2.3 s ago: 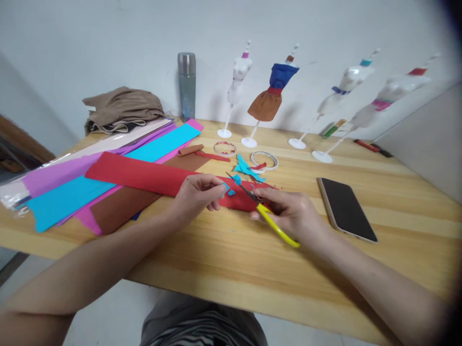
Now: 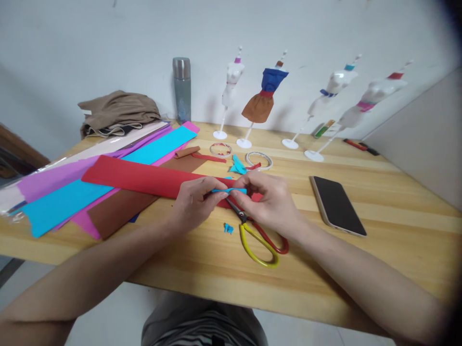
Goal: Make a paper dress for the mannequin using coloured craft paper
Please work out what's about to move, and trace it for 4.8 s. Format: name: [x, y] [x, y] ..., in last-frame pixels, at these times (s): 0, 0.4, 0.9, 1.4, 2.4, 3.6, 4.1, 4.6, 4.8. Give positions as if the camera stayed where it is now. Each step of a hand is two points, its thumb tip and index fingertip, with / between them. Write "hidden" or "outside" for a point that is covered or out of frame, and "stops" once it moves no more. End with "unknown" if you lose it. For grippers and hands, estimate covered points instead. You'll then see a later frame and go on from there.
small folded blue paper strip: [230, 191] [228, 187] [228, 188] [228, 191] [228, 203] [226, 194] [226, 196] [223, 194] [229, 195]
left hand: [227, 192]/[225, 197] [224, 189]/[224, 189] [229, 195]/[227, 187] [230, 186]/[224, 198] [234, 206]/[224, 205] [233, 203]/[228, 193] [229, 189]/[225, 188] [225, 174]/[226, 199] [229, 195]/[224, 196]
right hand: [234, 189]/[237, 196] [233, 190]/[231, 187] [230, 190]/[231, 192] [231, 190]/[231, 197] [230, 205]/[229, 209] [229, 196]/[231, 201] [230, 195]/[232, 199] [233, 194]/[229, 197] [232, 198]/[224, 193]

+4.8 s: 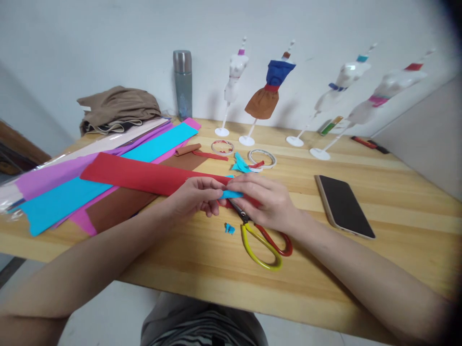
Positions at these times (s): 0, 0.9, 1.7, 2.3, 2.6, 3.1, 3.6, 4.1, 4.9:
small folded blue paper strip: [230, 194] [228, 189] [225, 186] [228, 182] stops
left hand: [231, 195]/[225, 195] [224, 195]/[226, 185] [227, 192]/[219, 188] [229, 184]/[222, 180] [229, 184]/[223, 182] [230, 184]/[224, 181] [228, 178]/[222, 181] [232, 189]/[224, 182] [231, 188]/[219, 188]
right hand: [234, 198]/[225, 192] [233, 192]/[234, 194] [227, 195]/[234, 186] [230, 191]/[239, 186] [230, 189]/[238, 185] [234, 184]/[239, 181] [238, 182]/[240, 184] stops

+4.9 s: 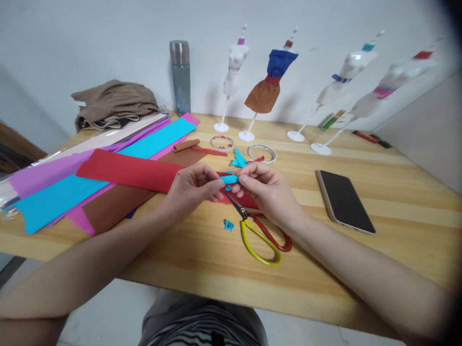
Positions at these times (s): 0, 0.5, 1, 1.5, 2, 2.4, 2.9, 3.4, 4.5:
small folded blue paper strip: [228, 179] [227, 179] [227, 181] [218, 192] [225, 188] [224, 189] [227, 191] [228, 189] [232, 185]
left hand: [229, 184]/[217, 184] [226, 180]/[215, 184] [222, 184]/[216, 175] [231, 198]/[222, 200] [232, 196]/[230, 197] [230, 204]/[232, 200] [231, 200]/[225, 204] [236, 200]/[228, 202] [234, 202]/[230, 173]
right hand: [236, 176]/[241, 180] [232, 178]/[240, 179] [232, 179]/[240, 176] [229, 189]/[232, 188] [230, 184]/[236, 182] [230, 183]/[237, 181] [225, 196]/[227, 181] [228, 189]/[230, 183] [233, 185]/[235, 189]

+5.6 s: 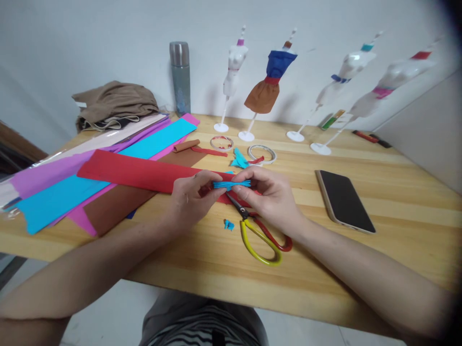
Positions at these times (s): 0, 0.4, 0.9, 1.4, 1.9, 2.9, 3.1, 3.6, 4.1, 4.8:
small folded blue paper strip: [231, 185] [230, 188] [228, 186] [226, 188] [227, 190] [215, 174] [218, 171] [229, 168] [263, 140] [258, 132]
left hand: [223, 187]/[220, 186] [233, 198]/[229, 184] [234, 191]/[226, 196] [229, 193]/[227, 194] [228, 195]/[226, 195] [217, 181]/[217, 184] [219, 175]/[213, 182] [220, 170]/[222, 173] [251, 142]/[250, 148] [244, 139]/[249, 142]
right hand: [231, 185]/[233, 188] [229, 189]/[231, 191] [227, 190]/[233, 185] [226, 193]/[229, 189] [229, 192]/[229, 195] [214, 175]/[217, 180] [230, 164]/[226, 161] [267, 160]/[261, 155] [278, 119]/[258, 128] [267, 126]/[260, 128]

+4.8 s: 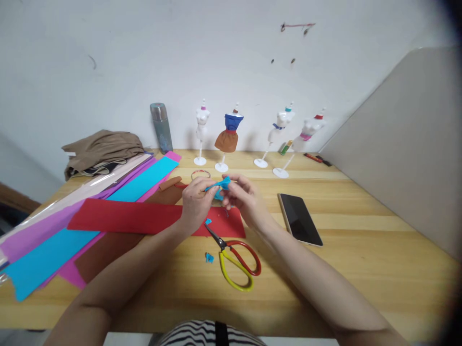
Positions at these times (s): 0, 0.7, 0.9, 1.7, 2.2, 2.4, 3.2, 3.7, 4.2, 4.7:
small folded blue paper strip: [221, 184] [224, 188] [224, 188] [194, 200] [187, 202] stops
long purple paper sheet: [52, 223] [52, 223] [52, 223] [52, 223] [52, 223] [52, 223] [52, 227] [54, 248] [73, 221] [68, 236]
left hand: [214, 185]/[218, 187] [215, 187]/[220, 191] [216, 188]/[221, 193] [188, 204]/[188, 205] [142, 189]/[139, 186] [122, 192]/[119, 191] [102, 206]/[100, 205] [96, 211]/[97, 209] [70, 213]/[70, 208] [122, 204]/[124, 206]
right hand: [223, 186]/[223, 179] [215, 192]/[221, 182] [219, 188]/[220, 183] [215, 198]/[220, 191] [215, 200]/[218, 196] [217, 201]/[215, 197] [216, 217]/[209, 214] stops

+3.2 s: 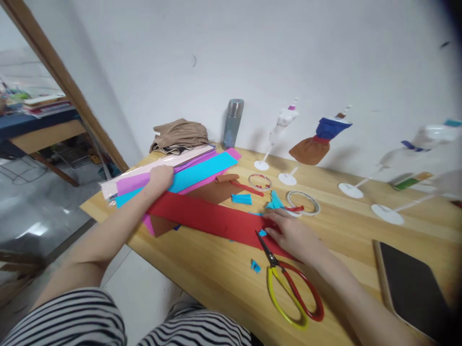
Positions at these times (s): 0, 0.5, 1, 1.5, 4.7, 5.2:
plastic pack of coloured paper: [159, 164] [159, 164] [160, 166] [157, 167] [162, 148] [215, 189]
long purple paper sheet: [141, 180] [138, 194] [151, 180] [148, 189] [163, 185] [163, 185]
long blue paper sheet: [180, 181] [180, 181] [180, 181] [190, 174] [176, 191] [176, 191]
left hand: [171, 176]/[168, 174] [166, 178]/[166, 177] [152, 173]/[151, 170] [184, 179]/[184, 182] [122, 121]/[110, 123] [222, 221]/[213, 228]
right hand: [270, 226]/[260, 219] [269, 226]/[261, 220] [269, 227]/[260, 220] [268, 227]/[261, 222] [265, 227]/[258, 223] [239, 235]/[234, 203]

